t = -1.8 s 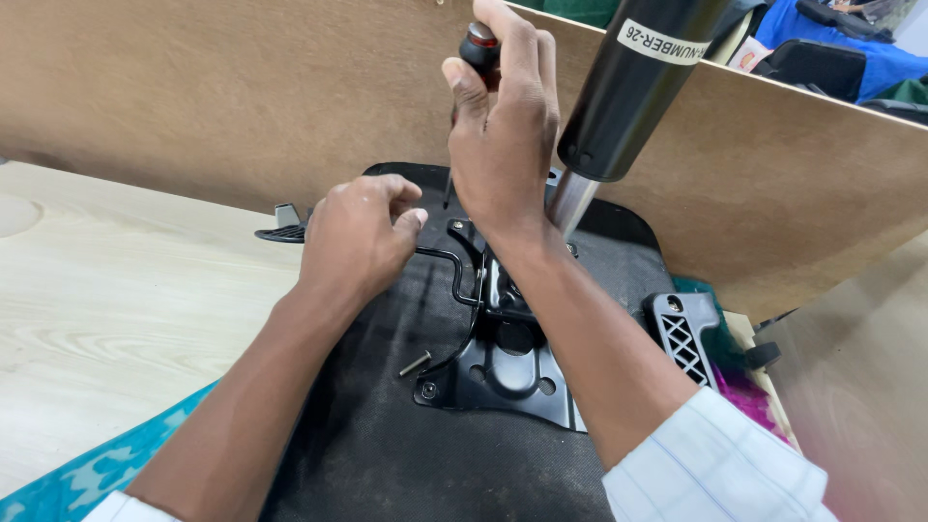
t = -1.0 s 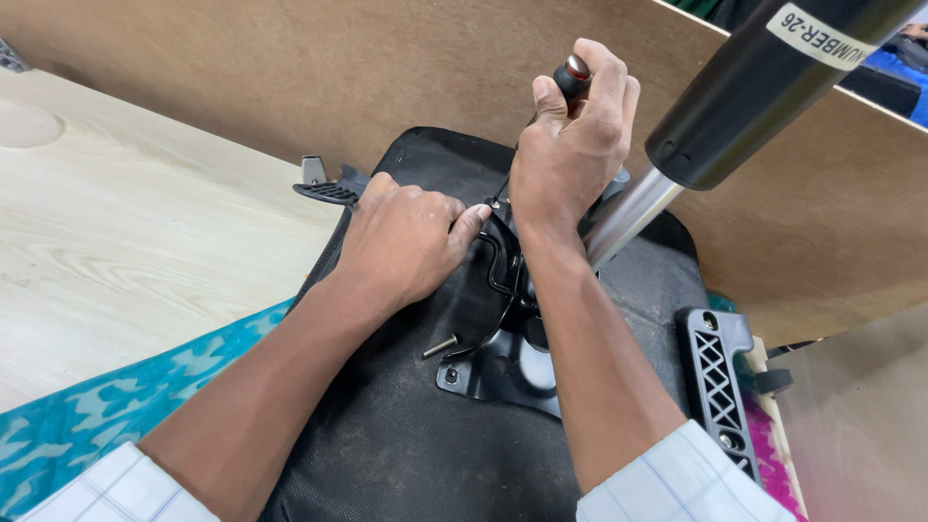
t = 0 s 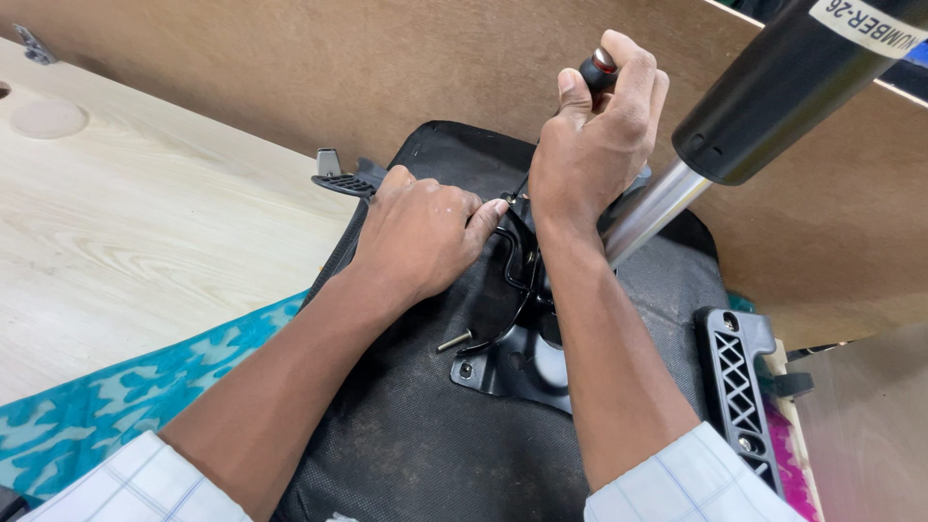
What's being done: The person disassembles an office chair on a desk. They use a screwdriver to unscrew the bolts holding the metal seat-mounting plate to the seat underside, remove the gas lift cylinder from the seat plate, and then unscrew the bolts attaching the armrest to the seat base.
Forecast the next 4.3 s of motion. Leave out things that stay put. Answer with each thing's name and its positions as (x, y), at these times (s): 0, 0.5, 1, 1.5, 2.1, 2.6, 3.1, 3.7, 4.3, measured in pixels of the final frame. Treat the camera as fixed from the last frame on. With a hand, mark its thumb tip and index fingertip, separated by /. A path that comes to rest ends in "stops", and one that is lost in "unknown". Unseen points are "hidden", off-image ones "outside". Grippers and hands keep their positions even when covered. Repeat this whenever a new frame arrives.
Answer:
red and black screwdriver: (579, 101) (558, 91) (563, 81) (566, 92) (583, 97) (541, 119) (547, 116) (580, 81) (603, 81)
left hand: (506, 206)/(466, 243) (504, 207)/(465, 243) (568, 122)/(567, 70) (595, 105)/(580, 79) (574, 132)/(574, 110) (605, 126)/(591, 89) (558, 128)/(553, 120) (571, 110)/(557, 109) (548, 165)/(539, 154)
right hand: (568, 73)/(602, 42) (549, 60)/(581, 29) (567, 61)/(581, 20) (544, 118)/(620, 66) outside outside outside (563, 53)/(629, 20) (599, 56)/(631, 31)

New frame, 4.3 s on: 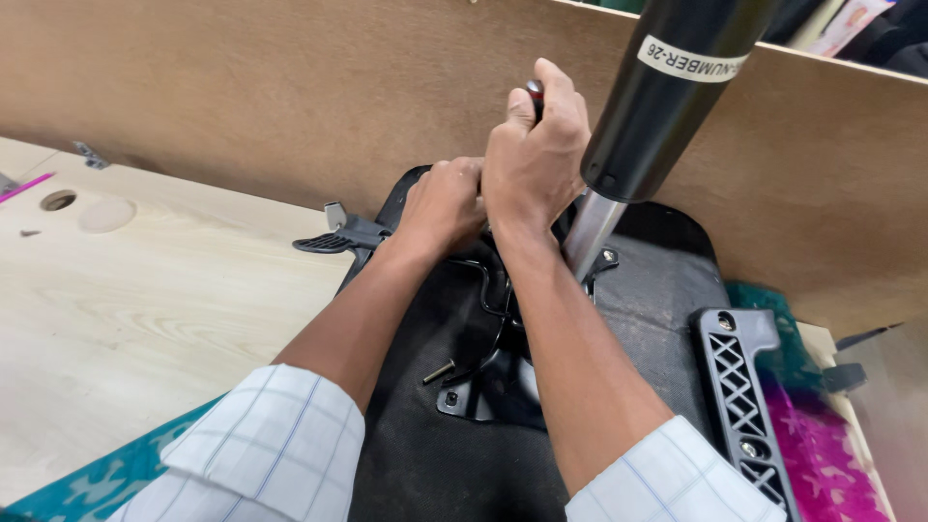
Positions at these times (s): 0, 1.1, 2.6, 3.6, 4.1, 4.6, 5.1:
red and black screwdriver: (529, 113) (518, 130) (497, 139) (513, 117) (516, 117) (526, 104) (521, 118)
left hand: (503, 194)/(495, 184) (497, 221)/(498, 212) (471, 213)/(452, 226) (483, 225)/(459, 245) stops
right hand: (519, 93)/(543, 66) (504, 113)/(522, 65) (482, 115)/(490, 69) (509, 91)/(523, 55) (509, 92)/(532, 56) (521, 88)/(535, 63) (512, 94)/(527, 63)

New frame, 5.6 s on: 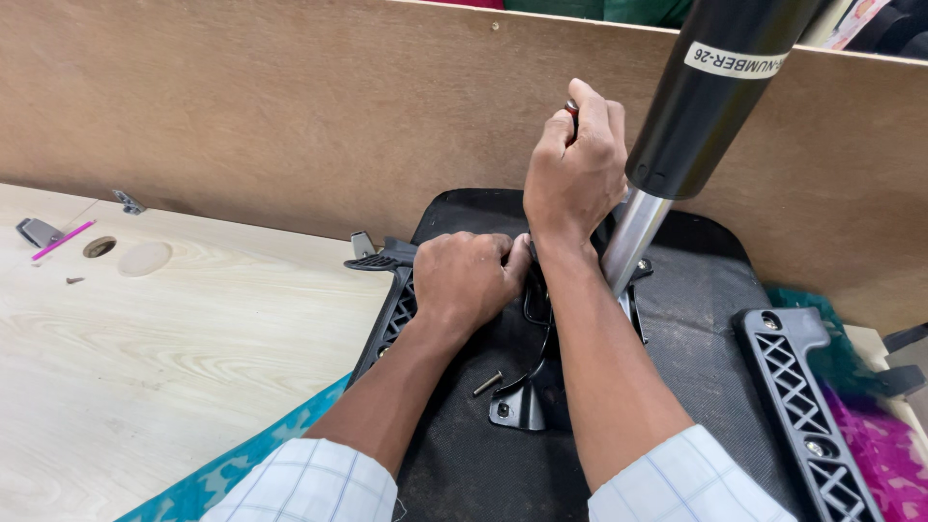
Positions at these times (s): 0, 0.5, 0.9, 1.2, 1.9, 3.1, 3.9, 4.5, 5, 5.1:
red and black screwdriver: (570, 130) (567, 123) (564, 133) (564, 134) (559, 136) (568, 136) (564, 140) (560, 141) stops
right hand: (564, 109)/(575, 83) (557, 104)/(579, 74) (539, 114)/(562, 94) (547, 101)/(558, 88) (532, 113)/(557, 94) (546, 110)/(561, 95) (561, 112)/(565, 86) (550, 120)/(555, 90) (551, 119)/(553, 92) (534, 108)/(547, 99)

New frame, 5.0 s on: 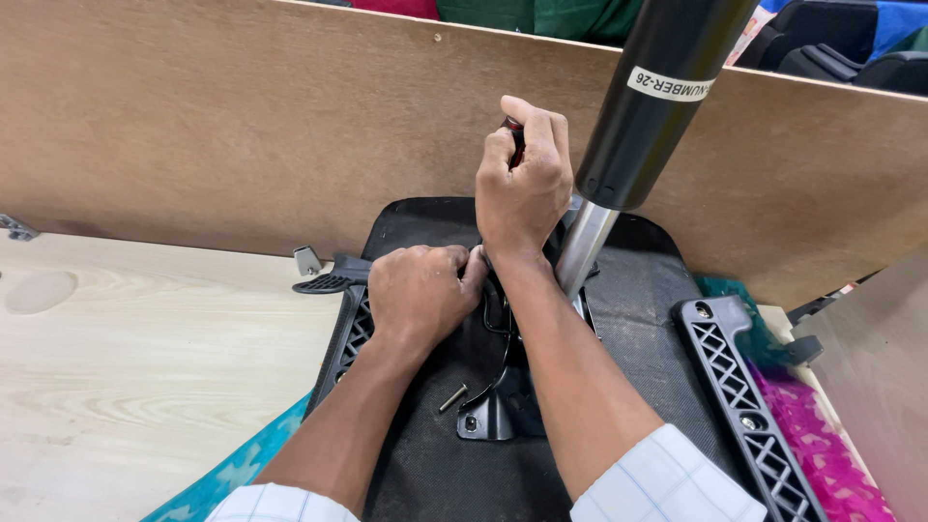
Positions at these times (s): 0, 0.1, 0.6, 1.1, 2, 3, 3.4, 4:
right hand: (506, 129)/(506, 103) (489, 118)/(502, 109) (519, 122)/(519, 104) (512, 122)/(523, 101) (497, 113)/(512, 107) (517, 127)/(517, 98) (501, 124)/(513, 109) (523, 130)/(527, 97)

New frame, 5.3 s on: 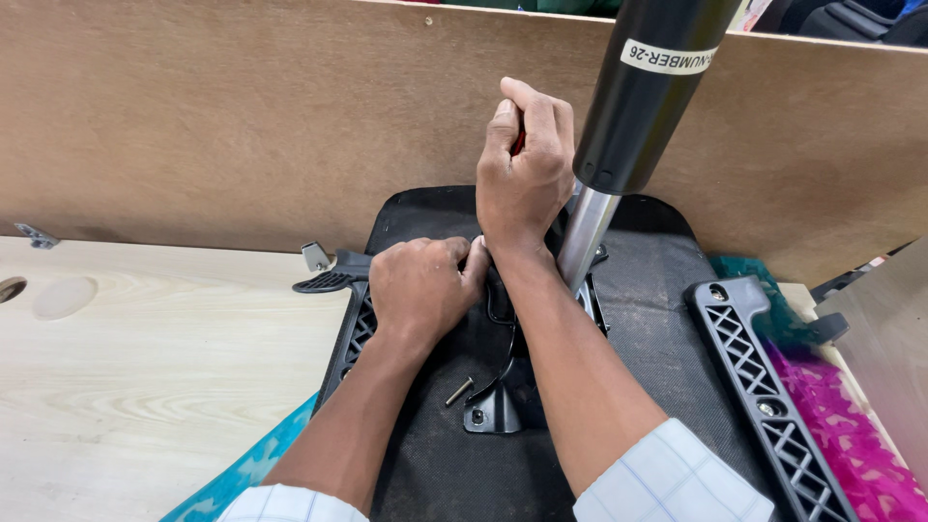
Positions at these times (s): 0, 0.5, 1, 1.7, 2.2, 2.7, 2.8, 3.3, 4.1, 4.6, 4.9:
red and black screwdriver: (516, 141) (516, 139) (523, 135) (518, 137) (521, 136) (516, 132) (518, 133) (529, 126) (516, 143) (531, 139) (522, 139)
left hand: (486, 247)/(465, 265) (484, 246)/(464, 265) (486, 244)/(465, 265) (486, 244)/(465, 265) (486, 245)/(465, 261) (485, 244)/(464, 263) (487, 245)/(464, 265) (486, 246)/(465, 264) (494, 254)/(473, 239) (503, 214)/(490, 217) (508, 217)/(496, 218)
right hand: (507, 100)/(504, 84) (512, 109)/(511, 80) (512, 99)/(509, 82) (505, 101)/(500, 83) (512, 104)/(540, 75) (503, 100)/(516, 87) (509, 111)/(511, 89) (517, 103)/(533, 78) (506, 107)/(511, 92) (526, 110)/(527, 91) (494, 97)/(514, 96)

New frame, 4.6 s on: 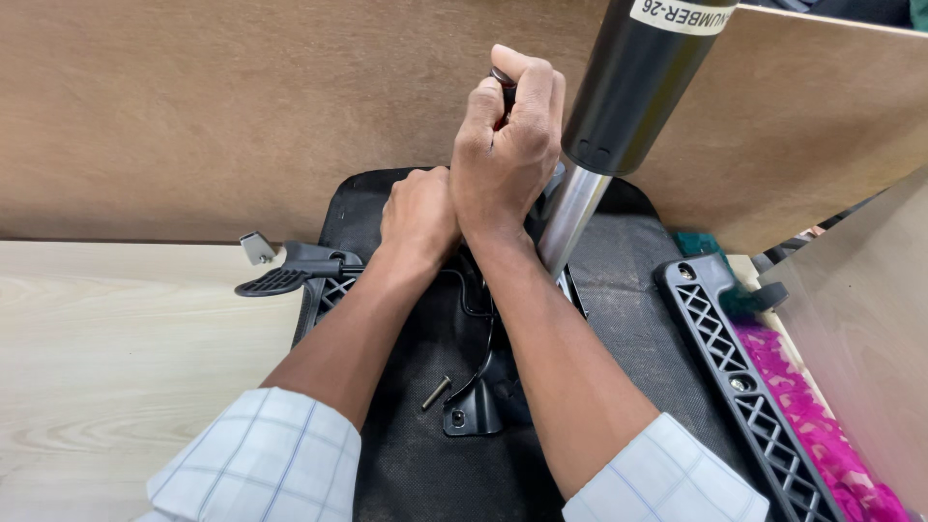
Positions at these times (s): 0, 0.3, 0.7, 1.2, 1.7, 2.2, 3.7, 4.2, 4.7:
red and black screwdriver: (502, 112) (492, 111) (478, 108) (438, 138) (438, 317) (469, 357) (511, 385) stops
left hand: (470, 194)/(455, 197) (475, 198)/(461, 198) (470, 209)/(449, 206) (438, 140)/(461, 107) (478, 205)/(452, 209) (470, 193)/(437, 203) (458, 225)/(455, 215) (464, 226)/(464, 216) (475, 210)/(427, 214)
right hand: (495, 78)/(496, 55) (459, 61)/(483, 61) (451, 82)/(481, 56) (379, 142)/(420, 68) (392, 320)/(392, 287) (427, 363)/(429, 330) (471, 382)/(456, 353) stops

